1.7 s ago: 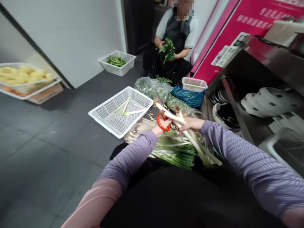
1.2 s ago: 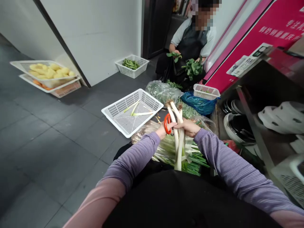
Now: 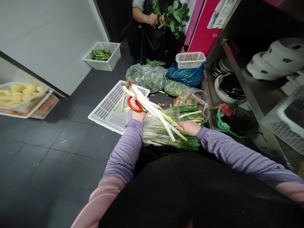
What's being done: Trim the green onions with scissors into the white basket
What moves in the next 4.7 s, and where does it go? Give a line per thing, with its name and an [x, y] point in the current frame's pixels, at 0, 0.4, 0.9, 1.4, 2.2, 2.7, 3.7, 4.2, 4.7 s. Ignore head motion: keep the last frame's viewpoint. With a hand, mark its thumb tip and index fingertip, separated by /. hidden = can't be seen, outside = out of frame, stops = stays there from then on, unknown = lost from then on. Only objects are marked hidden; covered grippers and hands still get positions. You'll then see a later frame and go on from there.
red-handled scissors: [141, 106] [136, 104] [148, 106] [156, 108] [165, 113] [164, 108] [162, 108] [164, 110] [170, 115]
bunch of long green onions: [155, 111] [152, 112] [163, 113] [172, 110] [193, 95] [194, 95] [192, 102] [190, 106] [236, 58]
right hand: [175, 127]/[177, 128] [175, 129]/[177, 129] [156, 124]/[156, 120] [170, 117]/[170, 113] [198, 98]/[195, 96] [200, 97]/[196, 95] unknown

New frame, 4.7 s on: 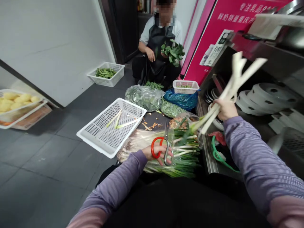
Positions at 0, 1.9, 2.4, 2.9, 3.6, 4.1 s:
red-handled scissors: [164, 147] [139, 161] hidden hidden [153, 147] [154, 148]
bunch of long green onions: [226, 95] hidden [134, 108] [129, 114] stops
left hand: [169, 154]/[172, 152] [147, 164]/[143, 165] unknown

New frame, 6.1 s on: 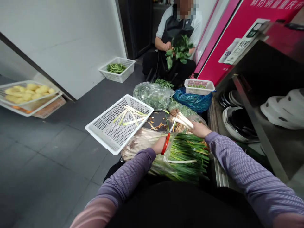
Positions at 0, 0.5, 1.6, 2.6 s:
red-handled scissors: [168, 139] [169, 138] hidden [135, 142]
small bunch of peeled green onions: [187, 123] [188, 123] [198, 126] [159, 133]
right hand: [190, 131]/[191, 126] [193, 127]/[192, 124] [198, 128]/[197, 126] [157, 136]/[157, 134]

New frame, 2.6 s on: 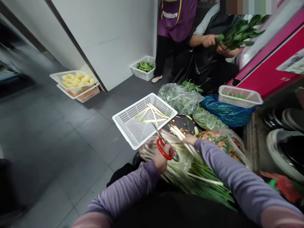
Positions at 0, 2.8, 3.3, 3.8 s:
red-handled scissors: [163, 144] [197, 159] [195, 159] [186, 165]
small bunch of peeled green onions: [183, 139] [161, 112] stops
single peeled green onion: [205, 180] [247, 170] [226, 147] [211, 131]
left hand: [171, 145]/[172, 146] [196, 170]/[196, 169] [202, 168]/[196, 169] [191, 175]/[192, 175]
right hand: [182, 142]/[182, 140] [222, 158]/[220, 155] unknown

